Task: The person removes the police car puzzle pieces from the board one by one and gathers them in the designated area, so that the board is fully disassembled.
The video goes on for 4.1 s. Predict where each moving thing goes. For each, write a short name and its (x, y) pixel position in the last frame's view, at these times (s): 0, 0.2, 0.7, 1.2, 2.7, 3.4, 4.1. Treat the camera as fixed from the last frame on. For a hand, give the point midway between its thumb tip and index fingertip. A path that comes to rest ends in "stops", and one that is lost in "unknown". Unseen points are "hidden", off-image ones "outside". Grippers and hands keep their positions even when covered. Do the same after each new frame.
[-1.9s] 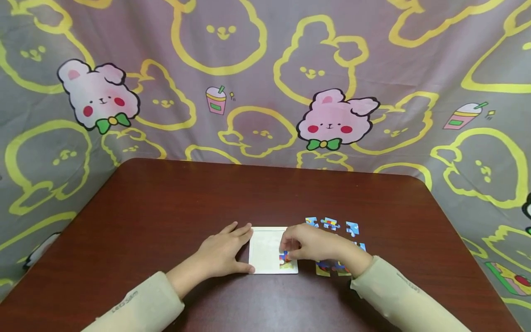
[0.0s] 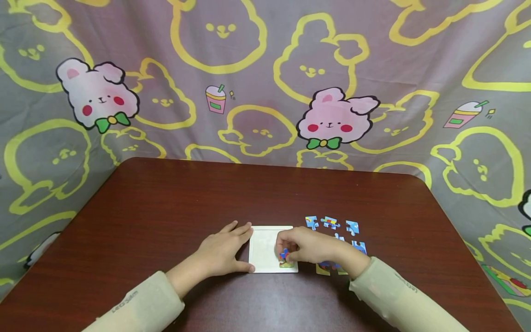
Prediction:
blue, red and yellow corner puzzle piece: (286, 259) (286, 259) (291, 259) (299, 258) (345, 257) (362, 260) (368, 265)
right hand: (283, 260) (283, 259) (289, 259) (296, 258) (342, 254) (359, 256) (365, 263)

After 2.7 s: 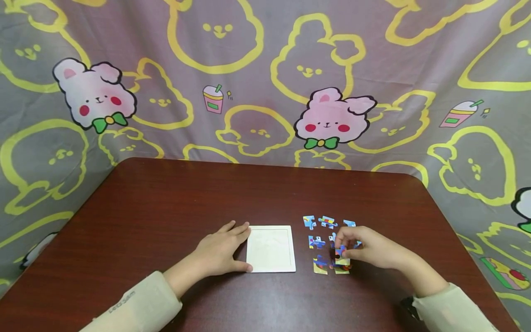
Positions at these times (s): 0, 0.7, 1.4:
blue, red and yellow corner puzzle piece: (342, 256) (359, 259) (365, 265)
right hand: (339, 254) (356, 256) (362, 262)

